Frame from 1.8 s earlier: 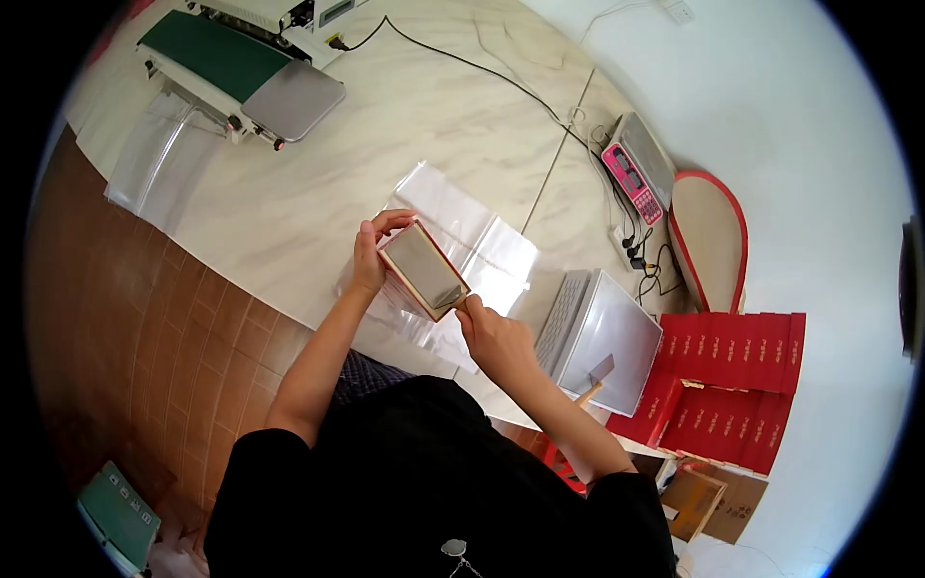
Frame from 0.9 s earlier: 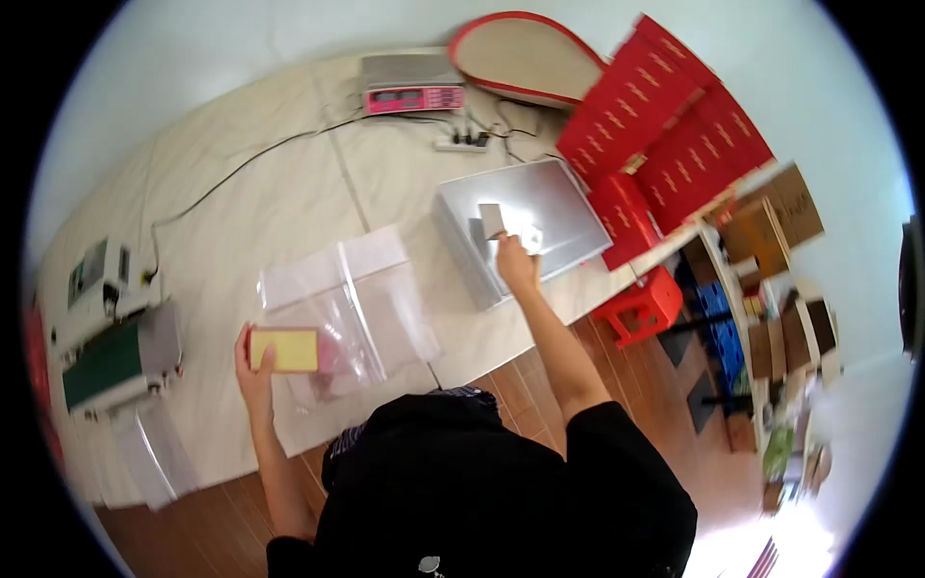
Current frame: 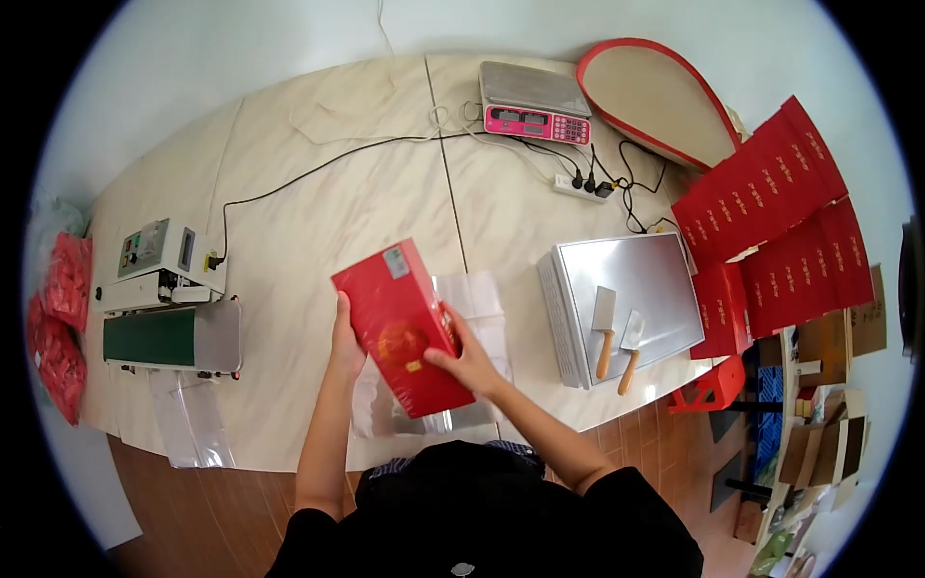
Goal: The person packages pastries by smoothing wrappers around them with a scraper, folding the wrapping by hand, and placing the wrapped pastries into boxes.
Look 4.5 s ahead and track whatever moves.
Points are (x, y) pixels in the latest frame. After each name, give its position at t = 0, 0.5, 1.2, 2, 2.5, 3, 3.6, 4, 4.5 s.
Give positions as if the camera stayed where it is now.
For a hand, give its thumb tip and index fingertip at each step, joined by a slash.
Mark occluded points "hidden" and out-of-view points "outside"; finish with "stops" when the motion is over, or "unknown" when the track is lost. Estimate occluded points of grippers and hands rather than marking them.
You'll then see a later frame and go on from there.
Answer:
red gift box with gold ends: (402, 329) (513, 193) (512, 173) stops
left hand: (338, 292)/(363, 285) (387, 349)/(371, 326) (390, 359)/(377, 334) (370, 377)/(353, 355) (374, 377)/(358, 354) (373, 376)/(359, 354) (430, 385)/(427, 354) (439, 382)/(435, 348) (454, 373)/(434, 339)
right hand: (424, 354)/(443, 302) (508, 197)/(534, 175) (502, 181)/(521, 156) (406, 374)/(405, 338) (408, 361)/(422, 362) (490, 362)/(499, 368) (505, 382)/(515, 374) (668, 392)/(681, 387) (717, 312)/(747, 293)

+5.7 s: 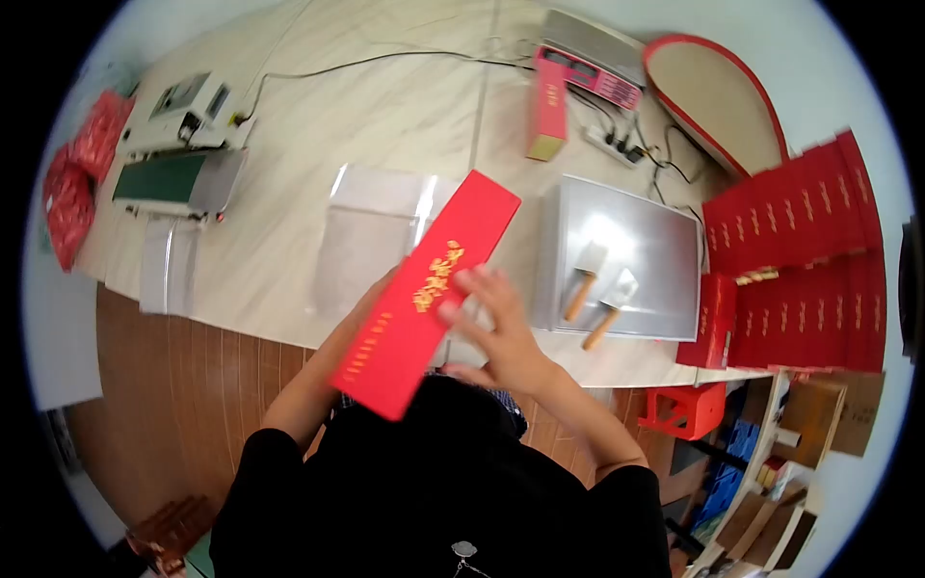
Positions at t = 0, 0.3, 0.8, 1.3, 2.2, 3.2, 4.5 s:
red gift box with gold lettering: (426, 293) (391, 284) (386, 235) (390, 230) (393, 233) stops
clear plastic wrapping sheet: (369, 263) (369, 263) (369, 263) (369, 263) (365, 262) (375, 238) (405, 242)
left hand: (409, 265)/(442, 275) (367, 253)/(375, 239) (342, 261)/(333, 227) (347, 264)/(333, 227) (336, 256)/(318, 231) (373, 168)/(371, 137) (402, 208)/(385, 187)
right hand: (441, 377)/(431, 328) (392, 288)/(438, 261) (373, 243)/(410, 207) (375, 239)/(407, 202) (321, 311)/(353, 269) (364, 285)/(370, 271) (376, 254)/(391, 219)

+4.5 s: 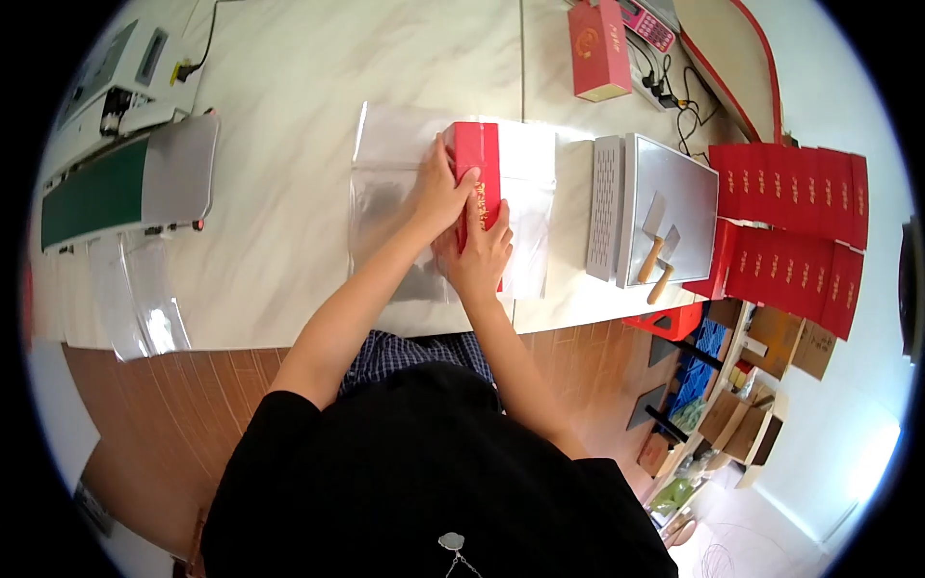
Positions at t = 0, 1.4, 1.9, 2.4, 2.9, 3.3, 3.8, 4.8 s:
red gift box with gold lettering: (476, 199) (485, 152) (444, 264) (459, 264) (461, 266) (459, 266) (455, 264) (453, 257)
clear plastic wrapping sheet: (462, 202) (433, 238) (434, 236) (434, 236) (434, 236) (434, 236) (434, 236) (436, 226)
left hand: (474, 170)/(435, 138) (365, 232)/(373, 223) (313, 228)/(338, 233) (498, 366)/(495, 357) (521, 378)/(512, 371) (507, 353)/(504, 342) (484, 369)/(475, 363) (441, 182)/(465, 161)
right hand: (448, 231)/(471, 190) (516, 215)/(506, 163) (470, 287)/(427, 281) (473, 275)/(441, 267) (466, 278)/(439, 272) (465, 281)/(437, 273) stops

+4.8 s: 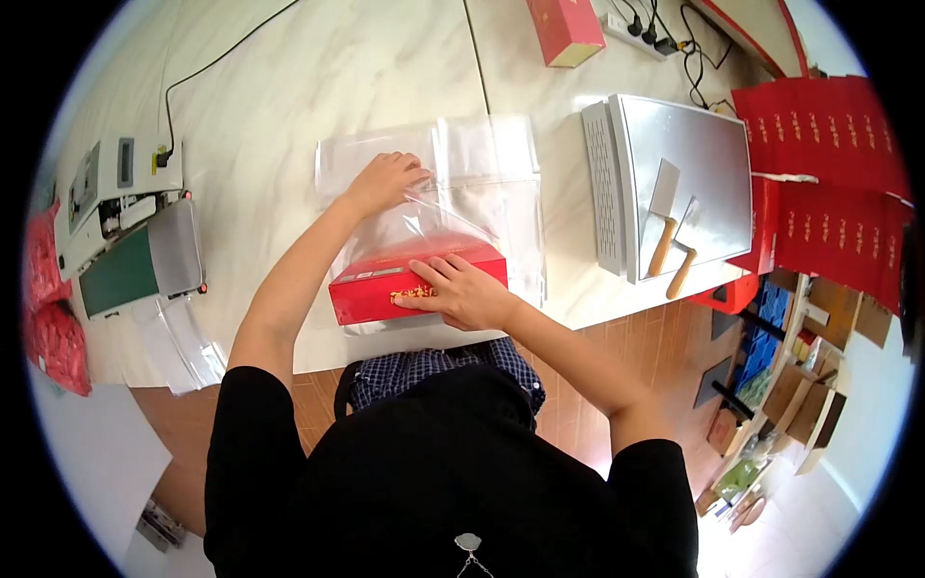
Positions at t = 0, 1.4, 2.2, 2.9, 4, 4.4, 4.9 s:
red gift box with gold lettering: (418, 283) (433, 287) (443, 271) (437, 268) (423, 266) stops
clear plastic wrapping sheet: (422, 243) (433, 240) (440, 261) (431, 257) (426, 258) (427, 259) (434, 260)
left hand: (411, 200)/(430, 173) (447, 185)/(439, 172) (412, 237)/(429, 227) (420, 257)/(426, 248) (278, 260)/(267, 253) (389, 291)/(393, 259) (389, 302)/(391, 263)
right hand: (442, 308)/(396, 297) (451, 318)/(412, 303) (447, 287)/(412, 278) (450, 295)/(438, 264) (460, 289)/(442, 257) (471, 278)/(463, 249) (527, 235)/(518, 224)

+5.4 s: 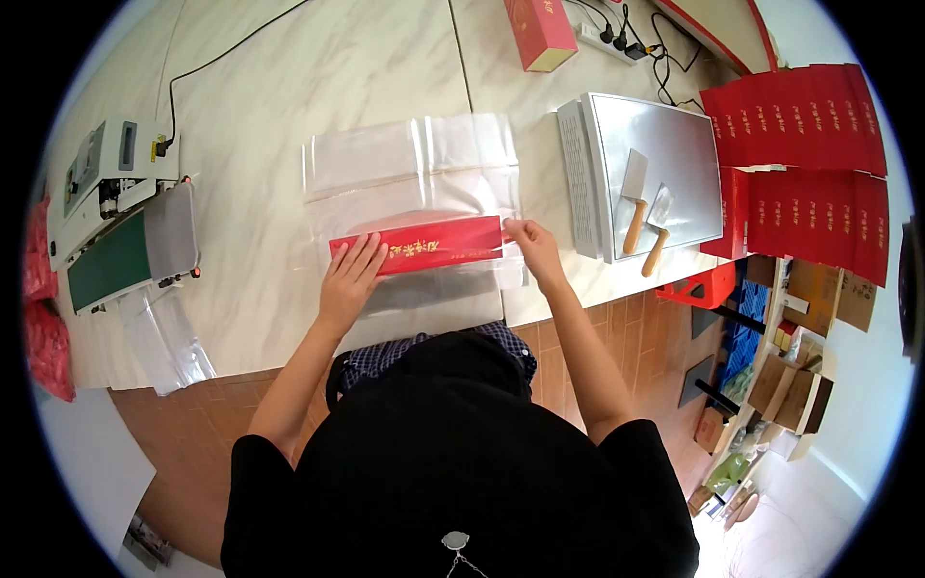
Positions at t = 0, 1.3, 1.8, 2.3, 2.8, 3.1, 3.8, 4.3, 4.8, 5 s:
left hand: (378, 280)/(383, 246) (385, 286)/(386, 248) (383, 283)/(377, 278) (376, 285)/(370, 279) (385, 284)/(378, 277) (385, 284)/(378, 277) (384, 271)/(379, 268) (362, 289)/(354, 282) (348, 276)/(339, 272) (351, 269)/(344, 268)
right hand: (507, 223)/(505, 226) (511, 275)/(512, 271) (484, 235)/(489, 220) (440, 272)/(407, 242) (461, 297)/(444, 274) (504, 302)/(499, 289) (439, 262)/(435, 236) (423, 253)/(425, 247) stops

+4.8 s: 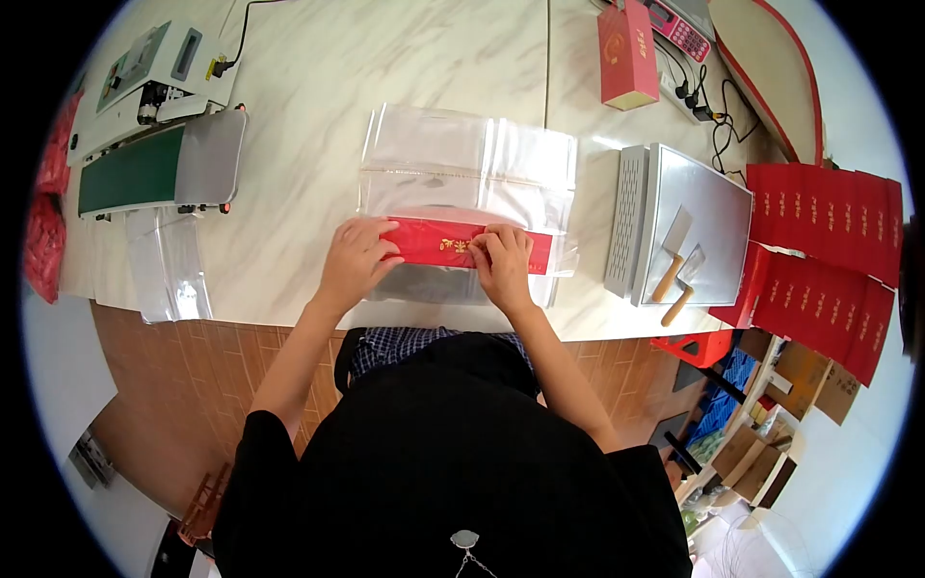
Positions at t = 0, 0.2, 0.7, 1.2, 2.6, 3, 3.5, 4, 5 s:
metal scraper with wooden handle: (673, 249) (673, 249) (673, 249) (673, 249) (673, 249) (673, 249) (670, 245) (472, 271) (513, 209)
left hand: (399, 256)/(391, 250) (401, 250)/(394, 247) (400, 244)/(394, 240) (402, 238)/(392, 238) (406, 240)/(406, 218) (414, 231)/(409, 217) stops
right hand: (474, 249)/(478, 242) (474, 249)/(478, 243) (472, 248)/(477, 244) (471, 242)/(476, 241) (437, 258)/(420, 231) (438, 248)/(434, 226) (667, 264)/(671, 275) (511, 278)/(511, 269) (534, 235)/(540, 229)

